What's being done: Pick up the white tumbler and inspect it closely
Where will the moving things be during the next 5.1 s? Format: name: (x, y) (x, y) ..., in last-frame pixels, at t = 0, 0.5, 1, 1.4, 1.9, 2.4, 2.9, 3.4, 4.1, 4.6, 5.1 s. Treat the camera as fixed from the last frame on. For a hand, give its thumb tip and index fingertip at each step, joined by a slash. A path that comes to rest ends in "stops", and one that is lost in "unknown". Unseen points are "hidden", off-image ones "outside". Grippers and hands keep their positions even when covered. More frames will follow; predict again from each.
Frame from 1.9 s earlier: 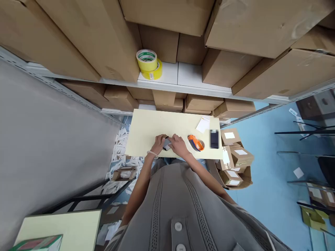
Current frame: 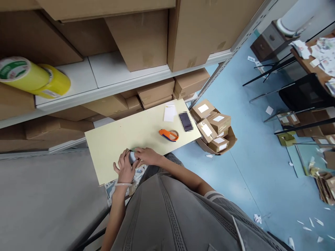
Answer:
white tumbler: (132, 157) (129, 155) (130, 145) (132, 137) (131, 137) (146, 128) (134, 131) (89, 146) (92, 142) outside hidden
small green cardboard box: (131, 159) (128, 157) (133, 141) (130, 141) (131, 141) (134, 133) (128, 138) (117, 147) stops
left hand: (135, 160)/(130, 150) (134, 160)/(129, 151) (139, 139)/(137, 131) (138, 143)/(131, 131) (138, 139)/(132, 131) (140, 139)/(129, 126) (136, 148)/(130, 124) (64, 147)/(105, 140) (66, 152)/(52, 137) unknown
right hand: (136, 166)/(137, 158) (131, 157)/(130, 151) (136, 137)/(134, 131) (134, 144)/(132, 132) (132, 144)/(130, 129) (165, 123)/(166, 120) (149, 132)/(142, 134) (116, 127)/(118, 126) unknown

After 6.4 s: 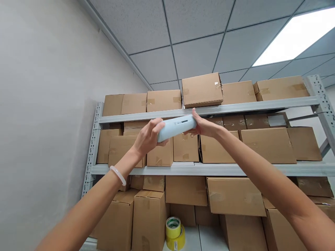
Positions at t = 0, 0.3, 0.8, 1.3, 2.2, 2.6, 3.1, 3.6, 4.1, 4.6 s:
white tumbler: (176, 127) (175, 136) (171, 170) (179, 192) outside outside outside outside outside hidden
left hand: (167, 138)/(164, 126) (165, 149)/(157, 134) (173, 175)/(158, 167) (188, 193)/(170, 182) outside outside outside outside outside outside
right hand: (191, 110)/(185, 121) (186, 122)/(186, 127) (188, 159)/(183, 155) unknown

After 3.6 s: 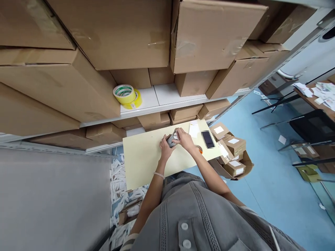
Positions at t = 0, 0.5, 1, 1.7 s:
left hand: (175, 147)/(166, 135) (173, 149)/(165, 139) (174, 144)/(171, 138) (169, 141)/(170, 138)
right hand: (173, 140)/(174, 133) (170, 141)/(171, 138) (180, 138)/(177, 139) (174, 138)/(172, 138)

